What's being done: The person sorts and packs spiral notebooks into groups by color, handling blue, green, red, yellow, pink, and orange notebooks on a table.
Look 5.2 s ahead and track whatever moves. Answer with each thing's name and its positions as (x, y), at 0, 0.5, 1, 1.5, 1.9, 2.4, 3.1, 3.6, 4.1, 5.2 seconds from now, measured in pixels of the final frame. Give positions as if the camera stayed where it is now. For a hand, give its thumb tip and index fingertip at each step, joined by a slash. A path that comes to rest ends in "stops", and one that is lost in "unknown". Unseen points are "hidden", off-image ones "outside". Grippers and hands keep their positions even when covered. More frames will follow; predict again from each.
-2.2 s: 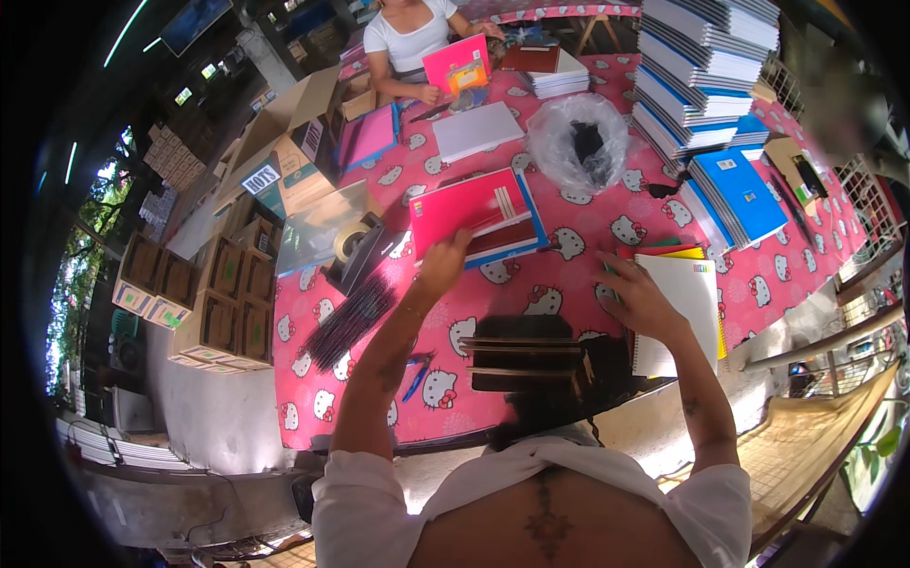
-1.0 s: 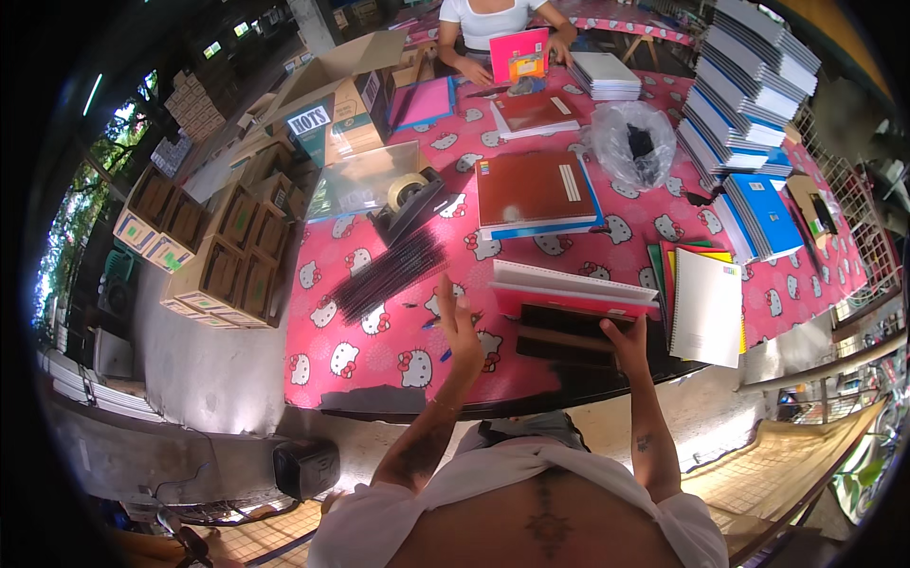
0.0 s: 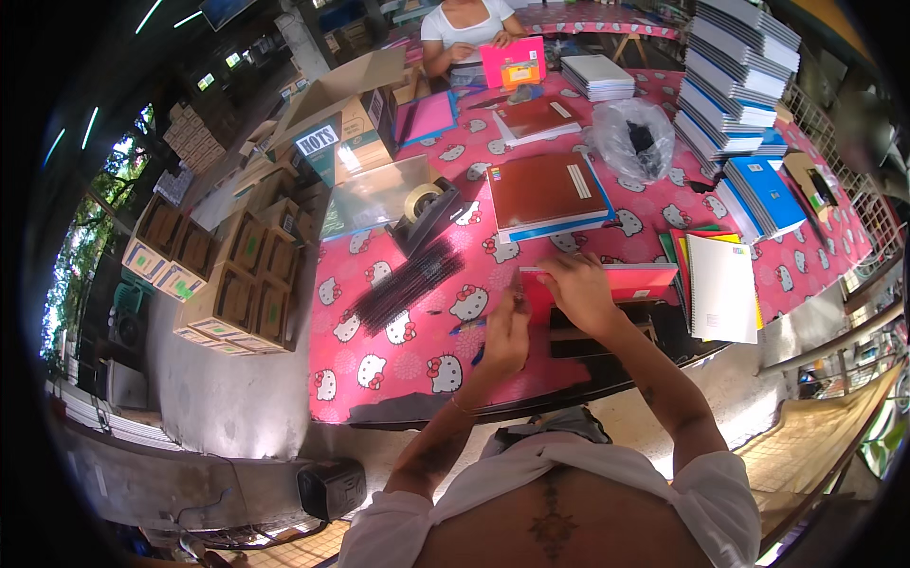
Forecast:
pink notebook: (604, 287) (609, 284) (608, 283) (613, 285) (614, 284) (583, 287) (588, 284) stops
black spiral coil: (491, 301) (482, 284) (486, 276) (486, 270) (489, 269) (506, 264) (525, 264) (534, 272) (545, 275) (546, 265)
left hand: (510, 302)/(510, 280) (515, 284)/(514, 273) (519, 281)/(510, 276) (522, 278)/(521, 258) (527, 275)/(524, 261) (555, 313)/(538, 270) (556, 279)/(531, 235) (570, 292)/(547, 247) (586, 306)/(569, 258) (608, 303)/(601, 253)
right hand: (544, 279)/(545, 269) (545, 273)/(545, 265) (544, 273)/(545, 266) (544, 277)/(546, 269) (543, 279)/(543, 269) (572, 275)/(566, 268) (599, 276)/(588, 261) (599, 280)/(588, 266) (598, 284)/(594, 260) (621, 293)/(617, 284)

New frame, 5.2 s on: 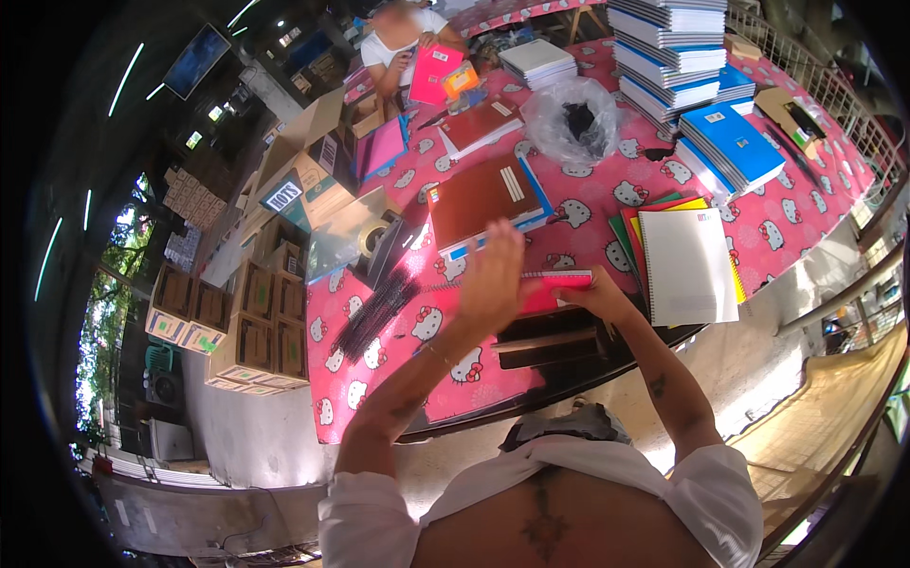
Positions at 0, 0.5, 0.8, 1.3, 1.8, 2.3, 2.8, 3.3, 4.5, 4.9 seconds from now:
pink notebook: (523, 295) (509, 290) (510, 289) (530, 289) (540, 281) (554, 276) (721, 271) (678, 258) stops
brown notebook: (483, 202) (483, 202) (483, 202) (483, 202) (483, 202) (483, 202) (483, 202) (491, 198) (540, 260) (528, 274)
blue-handled pliers: (430, 354) (430, 354) (430, 354) (433, 349) (456, 332) (454, 314) (440, 358) stops
black spiral coil: (469, 283) (484, 279) (509, 271) (524, 270) (540, 265) (552, 261) (695, 273) (648, 270) hidden (630, 267)
left hand: (544, 307)/(524, 258) (567, 299)/(553, 247) (585, 323)/(566, 274) (446, 359)/(429, 337) (438, 332)/(459, 324) (455, 322)/(453, 303) (446, 290)/(439, 274) (490, 242)/(487, 225) (513, 238)/(515, 227) (506, 266)/(502, 255)
right hand: (554, 295)/(550, 286) (556, 294)/(550, 285) (561, 289)/(558, 281) (512, 352)/(494, 336) (470, 289)/(472, 279) (483, 287)/(483, 273) (731, 240)/(743, 241) (636, 237)/(655, 212) (589, 289)/(587, 274) (574, 295)/(580, 268)

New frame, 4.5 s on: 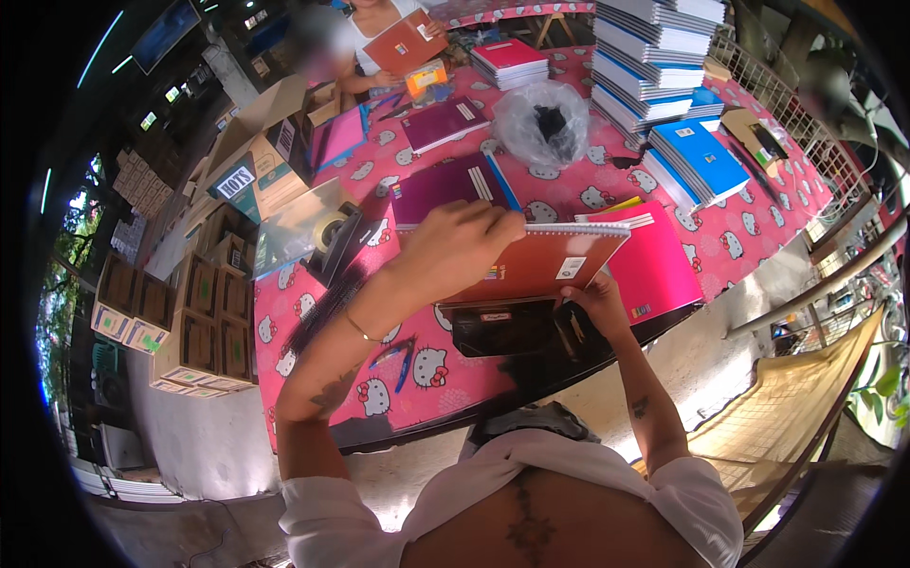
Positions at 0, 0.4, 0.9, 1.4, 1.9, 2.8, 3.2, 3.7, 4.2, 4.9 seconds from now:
brown notebook: (533, 261) (519, 275) (479, 293) (491, 297) (514, 288) (519, 290) (521, 287) (523, 288) (498, 289) (492, 290)
black spiral coil: hidden hidden hidden (339, 307) (366, 303) (384, 298) (384, 289) (395, 286) (400, 274) (412, 279)
left hand: (506, 237)/(510, 226) (491, 266)/(488, 255) (427, 326)/(420, 304) (352, 312)/(346, 305) (380, 307)/(377, 293) (412, 295)/(406, 289) (418, 289)/(414, 277) (427, 293)/(423, 274) (452, 286)/(429, 256) (471, 307)/(443, 263)
right hand: (563, 293)/(561, 277) (547, 298)/(553, 271) (526, 302)/(538, 272) (524, 317)/(560, 251) (441, 288)/(437, 280) (437, 292)/(430, 285) (442, 293)/(438, 282) (446, 297)/(438, 285) (472, 281)/(465, 272) (496, 282)/(486, 271)

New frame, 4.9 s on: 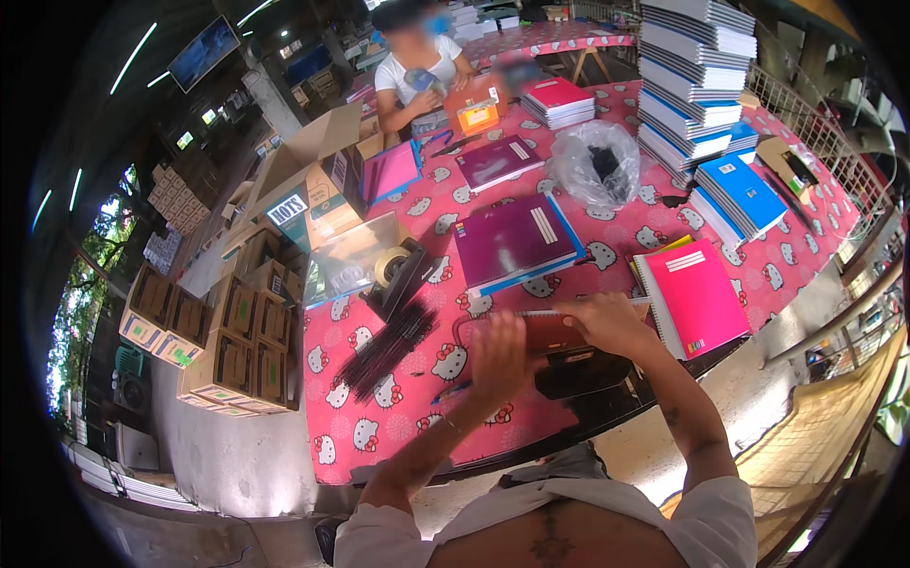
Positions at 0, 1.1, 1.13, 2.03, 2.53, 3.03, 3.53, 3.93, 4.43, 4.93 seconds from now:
brown notebook: (562, 328) (575, 330) (572, 332) (563, 327) (553, 328) (532, 328) (584, 330) (594, 340) (613, 341) (616, 342)
blue-handled pliers: (452, 390) (452, 390) (452, 390) (452, 390) (452, 390) (452, 390) (465, 388) (441, 381) (517, 370) (520, 366)
black spiral coil: (483, 317) (496, 334) (490, 341) (530, 313) (525, 314) (549, 309) (586, 315) (594, 322) (606, 330) (609, 328)
left hand: (540, 345)/(515, 302) (564, 331)/(551, 319) (561, 334)/(549, 319) (569, 335)/(551, 290) (604, 335)/(584, 287) (629, 337)/(613, 288) (478, 373)/(451, 352) (458, 391)/(449, 376) (498, 356)/(519, 356) (501, 354)/(519, 356)
right hand: (569, 321)/(559, 310) (615, 330)/(602, 311) (612, 329)/(599, 311) (602, 325)/(591, 311) (603, 326)/(593, 310) (602, 330)/(591, 310) (601, 394)/(613, 363) (542, 377)/(536, 356) (532, 334)/(535, 323) (535, 331)/(539, 323)

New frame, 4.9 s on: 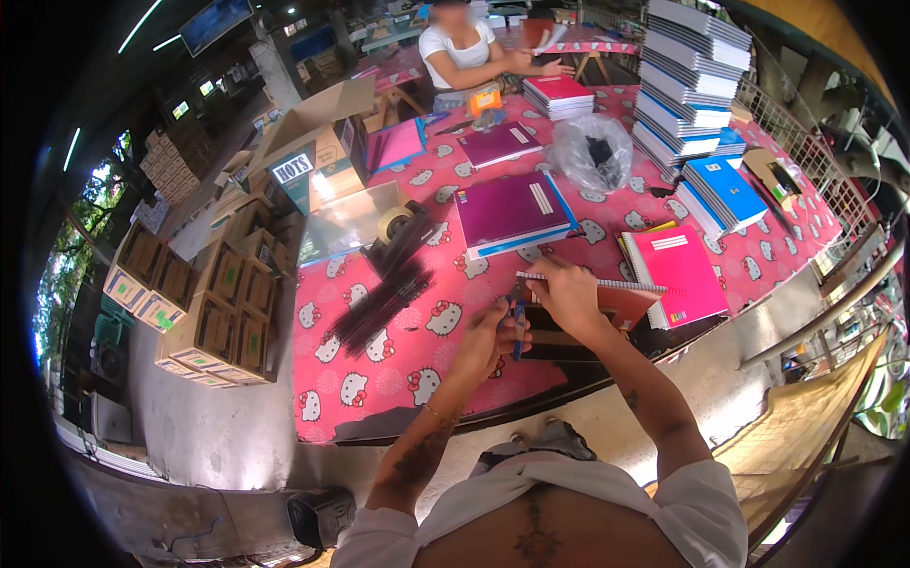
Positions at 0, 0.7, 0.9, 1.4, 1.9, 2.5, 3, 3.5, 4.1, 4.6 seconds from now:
brown notebook: (604, 302) (594, 293) (701, 260) (669, 276) stops
orange notebook: hidden hidden hidden hidden (526, 143) (524, 203) (522, 206) (517, 201) (556, 220) (603, 298)
blue-handled pliers: (516, 315) (470, 347) (459, 355) stops
black spiral coil: (600, 283) (608, 268) (697, 243) hidden hidden hidden hidden hidden hidden hidden
left hand: (499, 301)/(515, 307) (470, 350)/(470, 333) (495, 286)/(495, 271) (527, 248)/(527, 229) (500, 161)/(502, 143) (534, 253)/(534, 235) (530, 232)/(524, 232) (525, 225)/(519, 229) (494, 216)/(498, 202) (543, 282)/(544, 261)
right hand: (532, 283)/(536, 275) (650, 288)/(645, 269) (719, 229)/(710, 217) (575, 232)/(568, 221) (558, 189)/(560, 181) (560, 226)/(554, 235) (574, 241)/(572, 239) (567, 207)/(564, 211) (617, 236)/(612, 218) (649, 308)/(639, 301)

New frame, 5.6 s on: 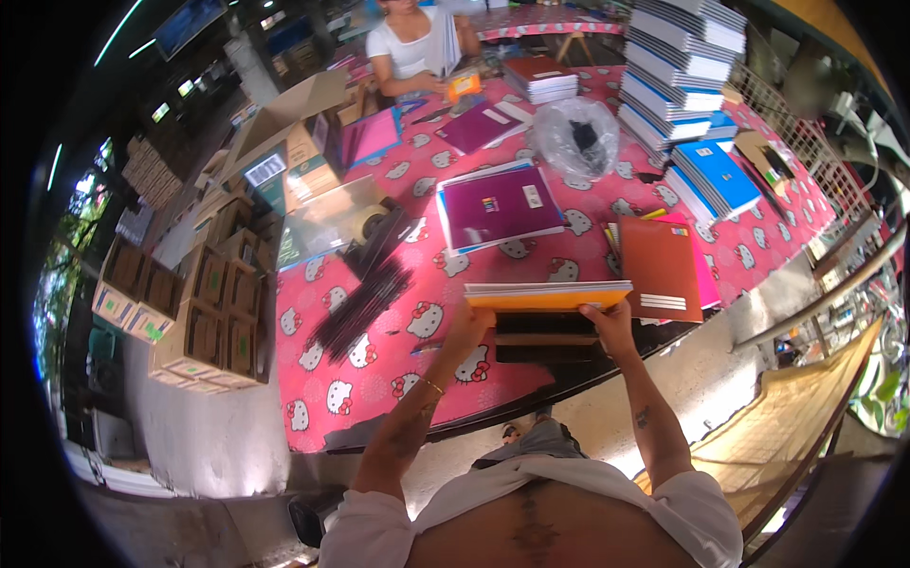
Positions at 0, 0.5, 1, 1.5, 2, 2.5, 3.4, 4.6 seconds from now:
orange notebook: (547, 295) (533, 305) (551, 298) (553, 296) (553, 296) (545, 295) (534, 302) (527, 301)
black spiral coil: hidden (355, 304) (418, 316) (424, 310) (417, 309) (425, 285) (428, 290) (451, 293)
left hand: (479, 314)/(479, 299) (373, 304)/(367, 302) (445, 316)/(445, 300) (445, 311)/(444, 301) (460, 306)/(456, 285) (462, 293)/(460, 280) (472, 299)/(464, 283) (520, 337)/(495, 297)
right hand: (576, 308)/(583, 288) (567, 311)/(584, 258) (478, 303)/(477, 291) (473, 300)/(475, 290) (477, 298)/(477, 291) (488, 291)/(474, 283) (505, 298)/(495, 288) (538, 296)/(526, 280)

